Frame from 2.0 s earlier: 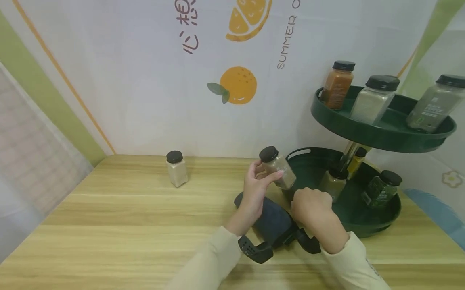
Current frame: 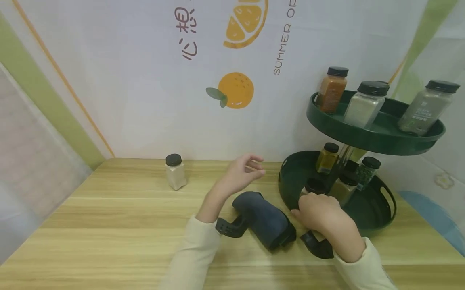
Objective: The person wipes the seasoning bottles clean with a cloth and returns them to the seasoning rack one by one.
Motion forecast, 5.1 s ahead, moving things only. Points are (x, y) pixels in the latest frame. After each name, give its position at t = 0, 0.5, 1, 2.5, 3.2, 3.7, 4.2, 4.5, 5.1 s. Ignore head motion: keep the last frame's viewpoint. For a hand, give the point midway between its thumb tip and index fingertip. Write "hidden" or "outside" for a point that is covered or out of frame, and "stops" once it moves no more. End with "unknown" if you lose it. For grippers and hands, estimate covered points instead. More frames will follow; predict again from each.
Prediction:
spice jar with cream powder and black lid: (176, 172) (176, 172) (176, 172) (230, 217) (237, 214) (229, 225) (234, 216) (237, 214) (229, 228)
dark blue cloth: (264, 219) (264, 219) (256, 219) (238, 198) (259, 185) (241, 204) (251, 198) (266, 188) (242, 207)
left hand: (260, 167) (166, 154) (170, 171) (230, 205) (237, 218) (237, 213) (236, 218) (237, 218) (237, 212)
right hand: (294, 216) (270, 196) (256, 206) (237, 197) (257, 187) (242, 206) (249, 199) (264, 191) (242, 207)

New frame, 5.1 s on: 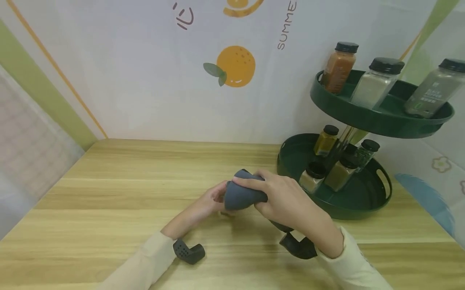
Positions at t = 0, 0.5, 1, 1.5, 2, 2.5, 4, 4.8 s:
spice jar with cream powder and black lid: (227, 212) (236, 198) (232, 204) (236, 198) (231, 206) (236, 198) (229, 209) (235, 197)
dark blue cloth: (245, 193) (260, 180) (250, 186) (263, 174) (248, 187) (260, 177) (249, 191) (267, 184)
right hand: (242, 192) (258, 176) (248, 182) (263, 172) (248, 185) (260, 177) (246, 190) (264, 183)

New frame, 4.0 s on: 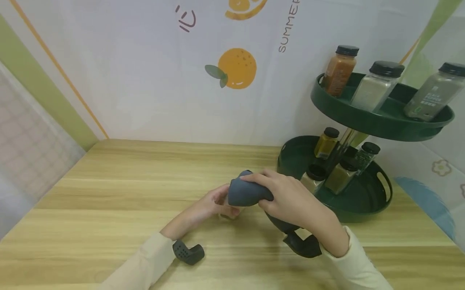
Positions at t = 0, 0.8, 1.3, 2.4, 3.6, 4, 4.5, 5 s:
spice jar with cream powder and black lid: (230, 210) (235, 199) (232, 204) (225, 190) (222, 187) (220, 181) (214, 182) (223, 194)
dark blue cloth: (249, 193) (268, 185) (253, 187) (245, 187) (246, 188) (253, 191) (251, 180) (241, 189)
left hand: (238, 199) (236, 203) (236, 201) (225, 187) (222, 182) (217, 177) (219, 181) (230, 197)
right hand: (247, 191) (265, 184) (251, 185) (241, 187) (242, 189) (252, 191) (248, 180) (239, 190)

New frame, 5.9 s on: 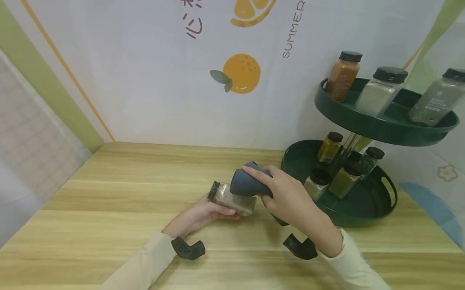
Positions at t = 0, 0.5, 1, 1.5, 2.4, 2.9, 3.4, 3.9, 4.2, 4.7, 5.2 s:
spice jar with cream powder and black lid: (232, 198) (224, 191) (226, 191) (226, 198) (211, 178) (242, 208) (226, 185) (230, 187) (224, 189) (230, 191) (234, 203)
dark blue cloth: (251, 183) (249, 196) (263, 185) (248, 194) (256, 187) (250, 189) (257, 191) (260, 180) (243, 195) (261, 196) (247, 191)
left hand: (234, 201) (229, 199) (229, 197) (231, 199) (204, 172) (236, 202) (223, 182) (224, 184) (228, 191) (227, 191) (234, 196)
right hand: (249, 184) (246, 197) (261, 185) (248, 193) (256, 186) (249, 187) (256, 192) (259, 180) (243, 194) (262, 195) (246, 189)

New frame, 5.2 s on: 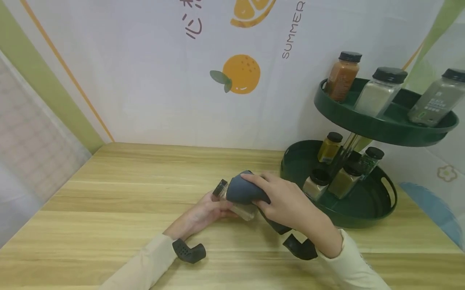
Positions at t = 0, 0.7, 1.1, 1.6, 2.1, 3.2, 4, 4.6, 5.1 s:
spice jar with cream powder and black lid: (234, 203) (226, 186) (224, 191) (227, 197) (225, 187) (227, 186) (233, 193) (216, 176) (222, 183)
dark blue cloth: (247, 191) (257, 199) (253, 184) (246, 196) (259, 197) (255, 192) (257, 183) (257, 186) (260, 181)
left hand: (233, 197) (219, 181) (225, 185) (227, 195) (221, 184) (222, 184) (226, 189) (209, 177) (215, 181)
right hand: (246, 189) (256, 199) (252, 185) (244, 196) (258, 196) (254, 192) (256, 183) (256, 186) (259, 182)

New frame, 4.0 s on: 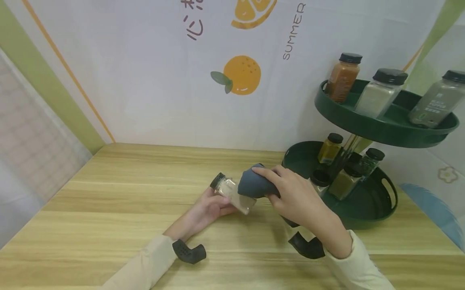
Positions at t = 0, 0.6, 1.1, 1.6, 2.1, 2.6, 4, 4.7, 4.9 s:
spice jar with cream powder and black lid: (233, 193) (217, 177) (223, 183) (226, 190) (241, 208) (223, 184) (238, 208) (217, 185) (219, 187)
dark blue cloth: (257, 184) (258, 187) (261, 182) (261, 182) (249, 191) (263, 186) (251, 187) (255, 189) (246, 185)
left hand: (227, 190) (210, 177) (215, 182) (222, 186) (231, 194) (215, 180) (234, 193) (209, 176) (216, 178)
right hand: (257, 183) (256, 187) (260, 182) (261, 180) (249, 190) (261, 186) (250, 187) (255, 190) (244, 186)

